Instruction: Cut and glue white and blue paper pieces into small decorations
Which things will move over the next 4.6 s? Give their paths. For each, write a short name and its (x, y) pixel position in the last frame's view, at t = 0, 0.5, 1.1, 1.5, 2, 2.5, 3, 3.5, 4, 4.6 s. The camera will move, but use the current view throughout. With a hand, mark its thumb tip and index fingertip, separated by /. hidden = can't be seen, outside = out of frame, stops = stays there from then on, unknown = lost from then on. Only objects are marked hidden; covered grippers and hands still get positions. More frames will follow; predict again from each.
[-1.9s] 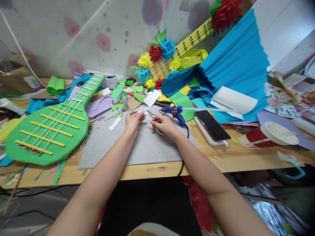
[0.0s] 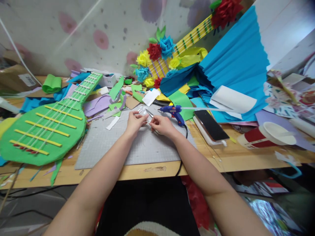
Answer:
thin white paper stick: (149, 119) (148, 118) (149, 118) (149, 117) (142, 113) (144, 113) (144, 113) (145, 117) (144, 119) (143, 117)
left hand: (148, 113)/(139, 112) (143, 107)/(140, 112) (151, 118)/(144, 112) (147, 109)/(141, 110) (144, 111)/(142, 117) (149, 113)/(144, 117) (147, 113)/(146, 115) (146, 117)/(145, 117) (143, 118)/(143, 115) (144, 116)/(142, 114)
right hand: (150, 124)/(152, 126) (149, 124)/(151, 125) (150, 123)/(151, 125) (149, 121)/(151, 123) (150, 121)/(151, 124) (154, 118)/(156, 119) (159, 122)/(162, 122) (149, 125)/(154, 116) (147, 131)/(152, 121) (147, 130)/(153, 124)

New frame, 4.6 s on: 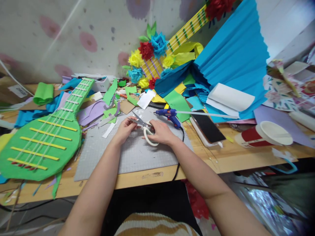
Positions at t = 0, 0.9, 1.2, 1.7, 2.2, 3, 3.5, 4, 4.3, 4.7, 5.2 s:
white-handled scissors: (145, 126) (145, 126) (145, 126) (151, 120) (152, 117) (150, 118) (150, 121) (156, 125) stops
white paper strip: (108, 130) (108, 130) (108, 130) (108, 130) (108, 130) (108, 130) (110, 129) (110, 127) (112, 126) (113, 124) (108, 128)
left hand: (139, 123)/(137, 120) (142, 124)/(139, 123) (142, 123)/(138, 123) (141, 121)/(140, 120) (133, 119)/(128, 108) (114, 111)/(113, 109) (108, 124)/(104, 126) (112, 127)/(108, 126) (112, 128)/(110, 123) (116, 126)/(113, 126) (110, 119)/(106, 116)
right hand: (143, 137)/(149, 129) (144, 133)/(148, 126) (145, 132)/(148, 127) (149, 125)/(152, 124) (151, 123)/(154, 123) (150, 124)/(153, 124) (152, 127)/(155, 124) (157, 129)/(161, 126) (156, 129)/(160, 126) (151, 124)/(151, 122) (151, 124)/(150, 122)

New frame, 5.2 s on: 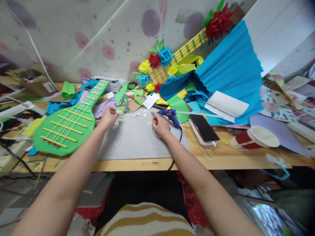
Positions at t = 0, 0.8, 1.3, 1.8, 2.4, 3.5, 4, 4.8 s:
blue hot glue gun: (170, 115) (170, 115) (170, 115) (170, 115) (170, 115) (170, 115) (170, 114) (152, 120)
white paper strip: (117, 121) (136, 124) (143, 123) (144, 125) stops
left hand: (120, 114)/(116, 111) (136, 118)/(130, 116) (120, 112)/(118, 115) (127, 124)/(126, 124) (127, 120)/(126, 120) (132, 120)/(131, 120) (134, 123)/(135, 123) (135, 123)/(135, 123)
right hand: (154, 121)/(153, 120) (137, 121)/(138, 120) (143, 122)/(145, 120) (144, 125)/(145, 123) (144, 126)/(145, 123) (159, 120)/(162, 123) (166, 116)/(169, 117) (149, 125)/(152, 125)

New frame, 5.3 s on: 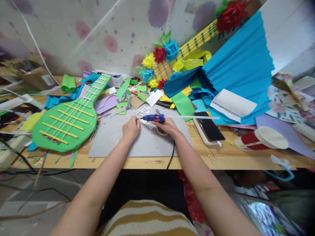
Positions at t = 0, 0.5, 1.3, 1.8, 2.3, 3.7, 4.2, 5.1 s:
blue hot glue gun: (156, 119) (156, 118) (158, 117) (179, 112) (179, 114) stops
left hand: (138, 120)/(138, 120) (138, 120)/(138, 120) (138, 120)/(138, 120) (136, 118)/(136, 117) (133, 116)/(132, 114) (139, 120)/(139, 120) (140, 122)/(141, 119) (140, 121)/(142, 120)
right hand: (153, 123)/(155, 124) (153, 122)/(155, 122) (155, 120)/(156, 120) (175, 113)/(178, 115) (177, 121)/(184, 120) (146, 123)/(147, 117) stops

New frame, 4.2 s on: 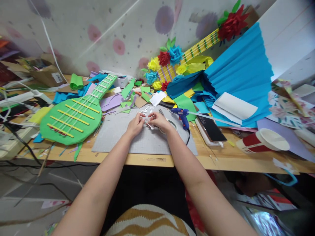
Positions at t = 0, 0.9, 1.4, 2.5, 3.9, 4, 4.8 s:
left hand: (143, 120)/(145, 117) (143, 120)/(145, 119) (145, 121)/(147, 120) (145, 120)/(147, 119) (147, 121)/(146, 125) (148, 121)/(146, 125) (146, 123)/(147, 119)
right hand: (148, 123)/(149, 117) (148, 124)/(149, 117) (149, 113)/(150, 115) (147, 117)/(150, 120) (147, 118)/(148, 122) stops

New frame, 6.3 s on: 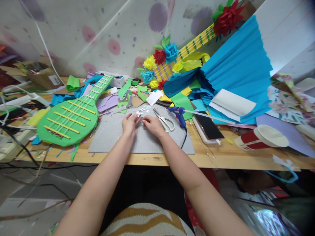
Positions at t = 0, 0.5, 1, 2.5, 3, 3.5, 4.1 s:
white paper strip: (139, 116) (145, 117) (147, 117) (146, 112) (148, 113) stops
left hand: (137, 115)/(132, 113) (143, 118)/(139, 114) (145, 116)/(136, 114) (145, 113)/(134, 116) (144, 113)/(140, 114) (145, 116)/(138, 113) (147, 116)/(135, 114)
right hand: (143, 121)/(142, 124) (146, 112)/(152, 110) (149, 113)/(154, 110) (144, 118)/(150, 110) (144, 118)/(151, 110) (148, 112)/(154, 109) (148, 112)/(155, 110)

